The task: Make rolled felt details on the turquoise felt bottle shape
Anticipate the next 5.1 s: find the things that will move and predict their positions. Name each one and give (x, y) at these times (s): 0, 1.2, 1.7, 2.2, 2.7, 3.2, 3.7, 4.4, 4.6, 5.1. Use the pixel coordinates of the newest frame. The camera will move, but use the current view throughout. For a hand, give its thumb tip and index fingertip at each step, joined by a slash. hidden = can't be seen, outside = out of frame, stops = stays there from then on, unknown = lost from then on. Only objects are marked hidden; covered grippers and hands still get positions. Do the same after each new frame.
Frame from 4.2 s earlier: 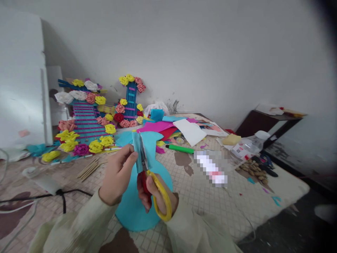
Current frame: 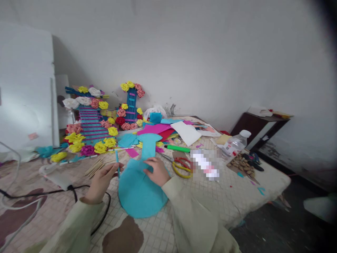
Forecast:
rolled turquoise felt strip: (118, 165) (115, 168) (116, 167) (120, 170) (126, 173) (130, 175) (129, 176) (131, 176) stops
flat turquoise felt rectangle: (139, 168) (177, 147) stops

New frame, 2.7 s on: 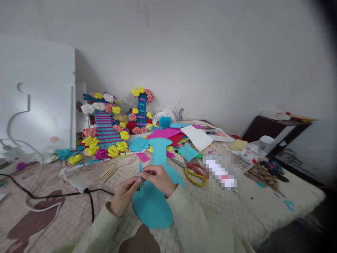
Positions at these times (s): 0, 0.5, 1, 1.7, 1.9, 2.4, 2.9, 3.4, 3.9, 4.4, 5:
rolled turquoise felt strip: (141, 179) (145, 180) (144, 181) (146, 181) (146, 181) (147, 182) (146, 183) stops
left hand: (144, 180)/(143, 187) (145, 181)/(144, 180) (145, 181)/(145, 180) (145, 182)/(146, 180) (145, 183)/(147, 181) (146, 183)/(145, 182) (147, 184)/(145, 183) (147, 184)/(144, 184) (149, 186)/(146, 183) (147, 185)/(145, 182) (145, 184)/(144, 181)
right hand: (140, 174)/(140, 178) (144, 175)/(143, 178) (143, 178)/(145, 181) (145, 176)/(148, 179) (146, 176)/(149, 180) (145, 177)/(149, 181) (144, 179)/(147, 183) (143, 180)/(146, 183) (143, 180)/(148, 185) (144, 180)/(146, 184) (142, 177)/(143, 181)

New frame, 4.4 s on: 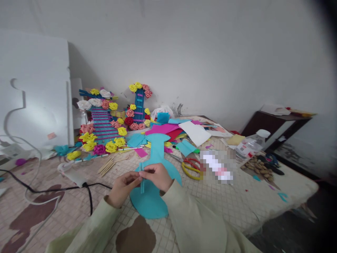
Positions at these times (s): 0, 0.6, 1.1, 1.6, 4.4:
rolled turquoise felt strip: (142, 178) (140, 177) (119, 183) (102, 193) (140, 182)
white hot glue gun: (72, 174) (72, 174) (72, 174) (62, 162) (178, 180)
left hand: (143, 179)/(141, 176) (140, 178)/(140, 175) (117, 185)/(120, 181) (95, 197)/(103, 193) (140, 183)/(141, 179)
right hand: (140, 174)/(142, 178) (137, 171)/(139, 176) (100, 165)/(102, 164) (55, 165)/(60, 164) (169, 178)/(170, 180)

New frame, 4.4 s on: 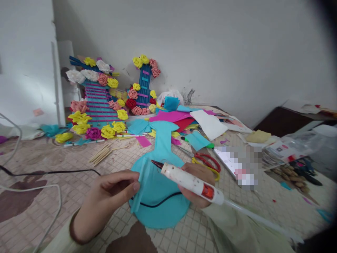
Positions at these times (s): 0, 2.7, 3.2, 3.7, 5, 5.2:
rolled turquoise felt strip: (140, 184) (138, 180) (138, 177) (136, 175) (131, 171) (131, 171)
white hot glue gun: (190, 182) hidden hidden (182, 194) (178, 201) (178, 202)
left hand: (139, 185)/(142, 179) (137, 180)/(138, 173) (135, 178)/(138, 169) (134, 176)/(135, 169) (129, 172)/(129, 166) (129, 172)/(129, 166)

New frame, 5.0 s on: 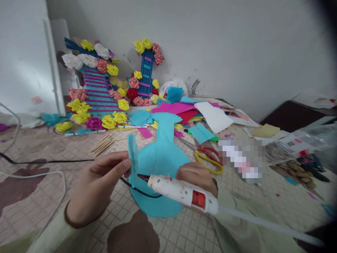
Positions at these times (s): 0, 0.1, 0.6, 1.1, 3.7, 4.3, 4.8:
rolled turquoise felt strip: (133, 161) (132, 161) (130, 158) (129, 157) (122, 155) (121, 191) (75, 179)
white hot glue gun: (181, 193) (180, 193) (179, 193) (178, 194) (174, 187) (124, 110) (55, 145)
left hand: (130, 162)/(131, 156) (131, 162)/(130, 156) (129, 159)/(129, 155) (128, 158)/(128, 152) (120, 156)/(121, 149) (117, 198)/(121, 193) (61, 180)/(81, 166)
right hand: (180, 192)/(182, 192) (179, 196)/(182, 192) (182, 199)/(182, 192) (181, 192)/(183, 192) (170, 194)/(181, 192) (119, 124)/(122, 125) (56, 148)/(68, 147)

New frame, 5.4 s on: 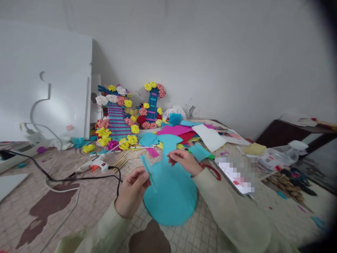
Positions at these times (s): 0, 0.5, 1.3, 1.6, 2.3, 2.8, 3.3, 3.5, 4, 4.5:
rolled turquoise felt strip: (149, 174) (151, 176) (152, 175) (152, 175) (156, 179) (156, 179) (157, 179) (157, 179) (156, 178) (159, 181)
left hand: (150, 173)/(148, 171) (153, 174)/(151, 173) (152, 174)/(150, 172) (154, 177)/(150, 177) (156, 179)/(154, 180) (156, 179)/(153, 179) (157, 178)/(154, 179) (157, 178)/(152, 179) (157, 178)/(153, 178) (158, 181)/(155, 183)
right hand: (170, 155)/(168, 159) (199, 152)/(196, 154) (167, 194)/(160, 181) (161, 199)/(157, 179) (164, 194)/(159, 181) (163, 197)/(161, 178) (166, 194)/(162, 179) (171, 191)/(162, 181) (174, 192)/(163, 180) (165, 198)/(162, 184)

